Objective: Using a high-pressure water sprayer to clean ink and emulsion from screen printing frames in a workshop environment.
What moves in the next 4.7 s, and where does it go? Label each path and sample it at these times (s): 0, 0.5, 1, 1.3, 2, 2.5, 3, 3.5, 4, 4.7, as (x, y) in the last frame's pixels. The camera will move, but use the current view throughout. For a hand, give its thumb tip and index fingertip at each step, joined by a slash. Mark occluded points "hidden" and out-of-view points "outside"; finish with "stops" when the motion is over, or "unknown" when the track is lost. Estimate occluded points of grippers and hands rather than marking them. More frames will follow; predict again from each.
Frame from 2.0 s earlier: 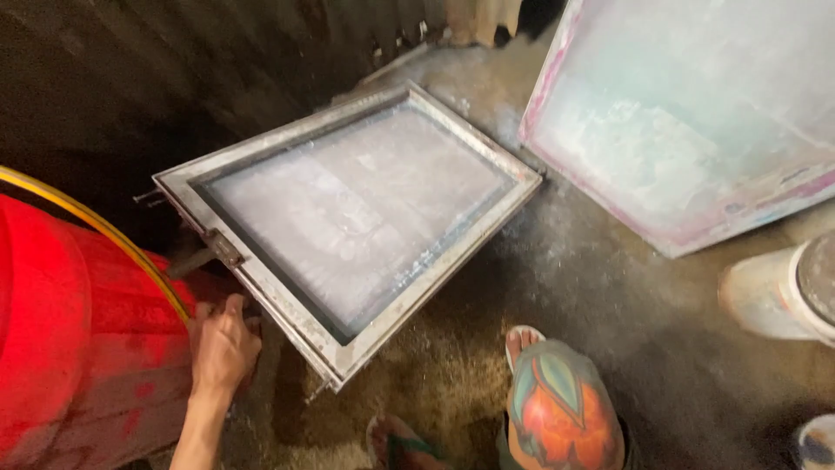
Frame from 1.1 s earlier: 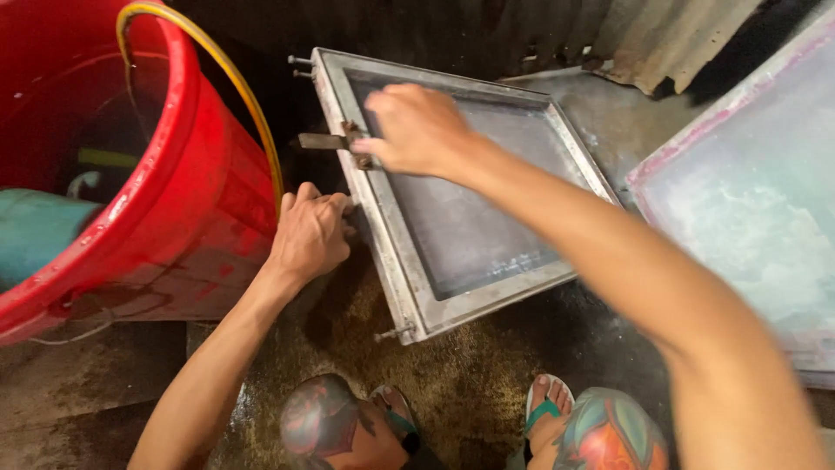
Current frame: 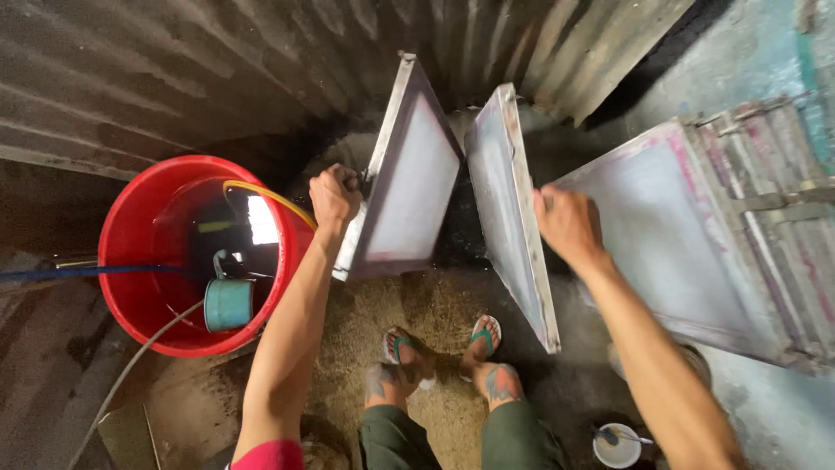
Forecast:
metal screen printing frame with grey mesh: (509, 209) (540, 256) (470, 230) (428, 196) (425, 116) (400, 109) stops
metal screen printing frame with purple border: (407, 183) (389, 125) (397, 90) (393, 77) (384, 43) (365, 33) hidden hidden hidden hidden
teal plastic water dipper: (228, 304) (228, 304) (228, 304) (228, 304) (228, 304) (228, 304) (253, 308) (242, 208) (200, 228) (221, 278)
left hand: (351, 183)/(353, 178) (352, 106)/(356, 96) (366, 72)/(365, 62) (365, 43)/(363, 42) (332, 35)/(331, 24) (305, 326)/(310, 326) (323, 436)/(328, 436) (302, 448)/(309, 457) (315, 435)/(322, 431) (307, 360)/(315, 364)
right hand: (532, 194)/(544, 210) (557, 249)/(561, 255) (460, 243)/(463, 244) (415, 202)/(416, 206) (382, 90)/(387, 88) (338, 270)/(340, 273) (223, 288)/(214, 291) (206, 236)/(205, 229) (190, 216)/(205, 212) (232, 281)/(244, 280)

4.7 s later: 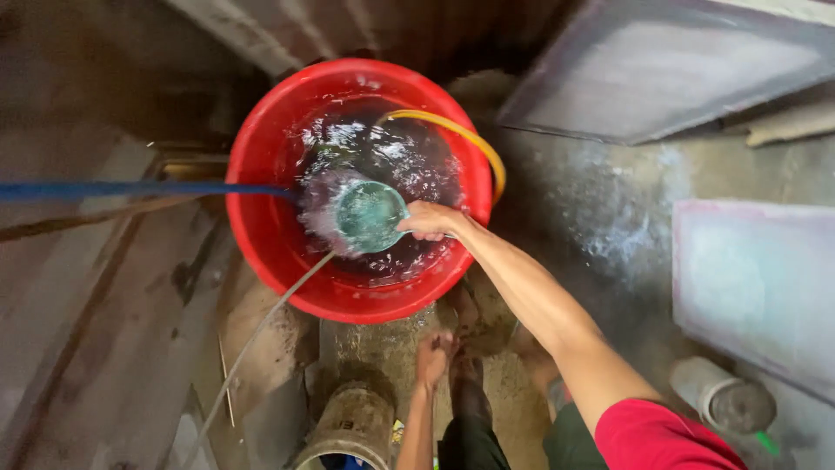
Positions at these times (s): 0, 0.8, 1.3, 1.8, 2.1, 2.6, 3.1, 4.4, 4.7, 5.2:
teal plastic water dipper: (370, 217) (606, 350) (639, 365) (666, 371) (673, 364) (525, 314) (411, 247) stops
green spray wand with brass nozzle and yellow hose: (351, 146) (351, 146) (351, 146) (351, 146) (351, 146) (368, 133) (386, 119) (335, 212) (337, 195) (322, 206)
left hand: (449, 332)/(454, 337) (561, 288)/(563, 289) (646, 326)/(627, 318) (659, 407)/(658, 344) (665, 405)/(688, 358) (543, 336)/(493, 303) (360, 379)/(362, 363) (421, 295)/(426, 292) (394, 283)/(384, 272) (374, 300)/(362, 286)
right hand: (399, 229)/(408, 230) (613, 385)/(619, 376) (668, 388)/(650, 399) (638, 340)/(618, 335) (635, 324)/(616, 317) (570, 320)/(555, 320) (437, 161)/(448, 120) outside/(656, 453) outside/(548, 465) (549, 465)/(534, 449)

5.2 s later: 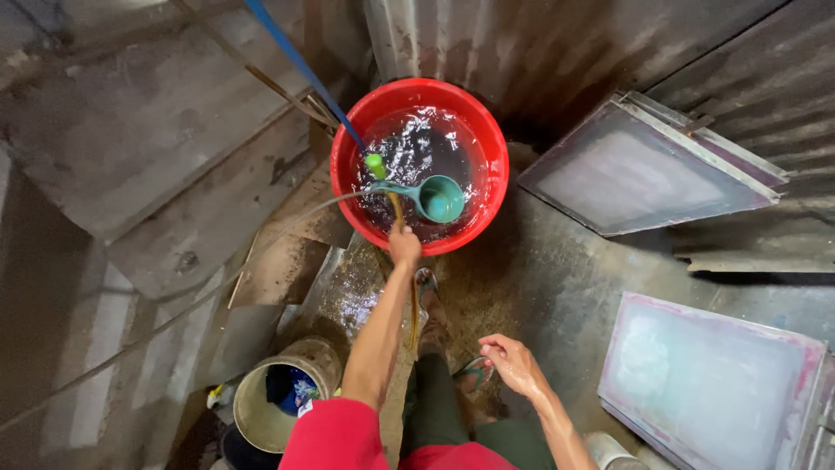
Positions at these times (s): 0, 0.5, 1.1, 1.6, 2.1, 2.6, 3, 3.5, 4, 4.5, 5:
green spray wand with brass nozzle and yellow hose: (381, 175) (387, 178) (538, 274) (620, 375) (649, 385) (637, 363) (622, 354) (600, 336) (568, 321) (559, 309) (560, 310)
left hand: (407, 230)/(400, 222) (412, 243)/(404, 230) (511, 326)/(520, 305) (641, 366)/(620, 369) (653, 356)/(641, 371) (641, 332)/(633, 345) (629, 333)/(623, 339) (612, 322)/(607, 326) (578, 310)/(574, 312) (567, 298)/(567, 299) (569, 296)/(572, 297)
right hand: (485, 350)/(478, 345) (455, 304)/(449, 302) (525, 295)/(526, 299) (589, 401)/(597, 400) (629, 412)/(611, 410) (609, 397)/(603, 397) (595, 383)/(580, 392) (579, 358)/(563, 364) (553, 336)/(544, 340) (552, 328)/(537, 327) (554, 328)/(540, 332)

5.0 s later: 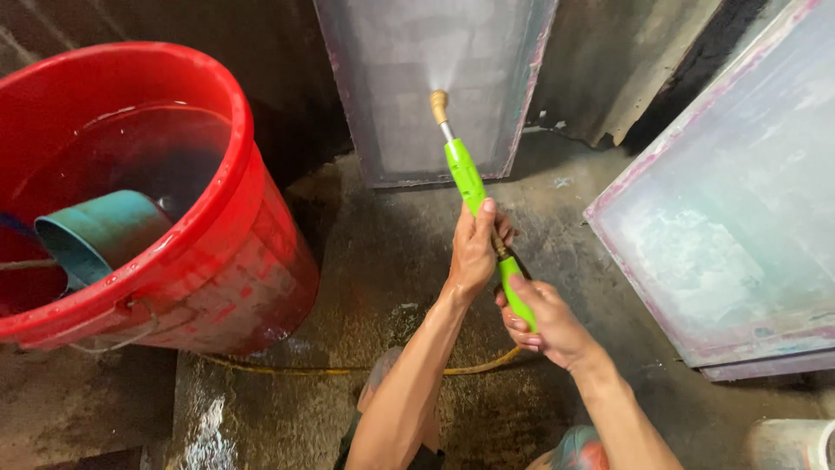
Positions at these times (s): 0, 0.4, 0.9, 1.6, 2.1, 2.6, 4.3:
green spray wand with brass nozzle and yellow hose: (493, 235) (507, 235) (505, 237) (511, 240) (520, 244) (532, 244) (484, 231)
left hand: (487, 203)/(495, 205) (501, 205)/(507, 208) (495, 208)/(501, 212) (509, 208)/(512, 218) (515, 210)/(518, 220) (530, 217)/(529, 224) (541, 437)/(523, 432)
right hand: (512, 273)/(503, 305) (533, 280)/(514, 302) (531, 285)/(508, 295) (531, 291)/(522, 318) (544, 291)/(527, 307) (521, 255)/(533, 221) (463, 222)/(482, 241)

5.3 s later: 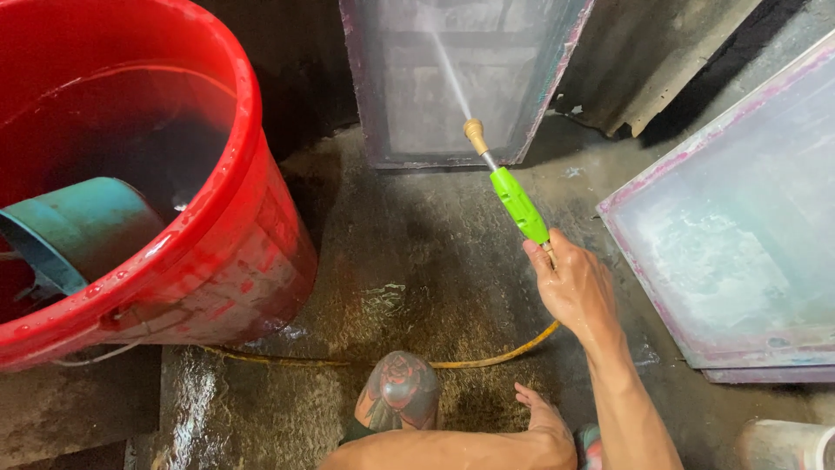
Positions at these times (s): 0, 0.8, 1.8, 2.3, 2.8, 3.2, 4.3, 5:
green spray wand with brass nozzle and yellow hose: (551, 255) (585, 251) (636, 262) (634, 268) (639, 271) (631, 273) (625, 281) (602, 274)
left hand: (563, 448)/(549, 437) (561, 464)/(553, 452) (464, 107)/(487, 65) (465, 70)/(505, 23) (462, 76)/(501, 31) (461, 68)/(499, 15) (433, 73)/(464, 27) (391, 83)/(419, 31)
right hand: (532, 240)/(547, 267) (570, 238)/(578, 268) (618, 249)/(615, 273) (615, 254)/(610, 267) (619, 260)/(631, 287) (614, 262)/(621, 284) (603, 272)/(608, 289) (581, 266)/(592, 281)

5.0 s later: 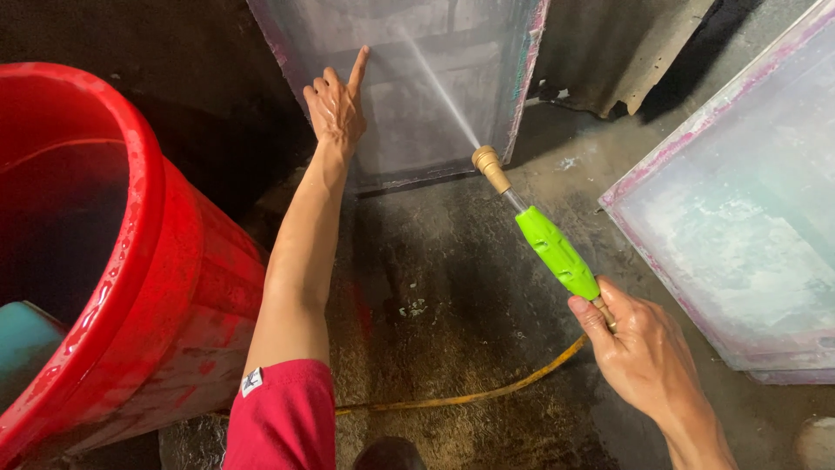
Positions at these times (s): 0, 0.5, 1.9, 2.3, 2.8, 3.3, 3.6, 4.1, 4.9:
green spray wand with brass nozzle and yellow hose: (603, 309) (562, 272) (513, 126) (521, 119) (518, 124) (511, 135) (511, 135) (513, 130) (513, 122)
left hand: (347, 108)/(364, 47) (365, 131)/(363, 96) (583, 435)/(564, 392) (574, 429)/(559, 393) (576, 429)/(560, 392) (575, 425)/(560, 389) (574, 428)/(560, 390) (569, 427)/(557, 393) (574, 439)/(558, 394)
right hand: (575, 303)/(592, 316) (539, 267)/(560, 289) (502, 110)/(498, 140) (511, 102)/(509, 132) (507, 106)/(505, 139) (501, 117)/(503, 147) (502, 117)/(502, 150) (503, 112)/(502, 145) (503, 104)/(502, 138)

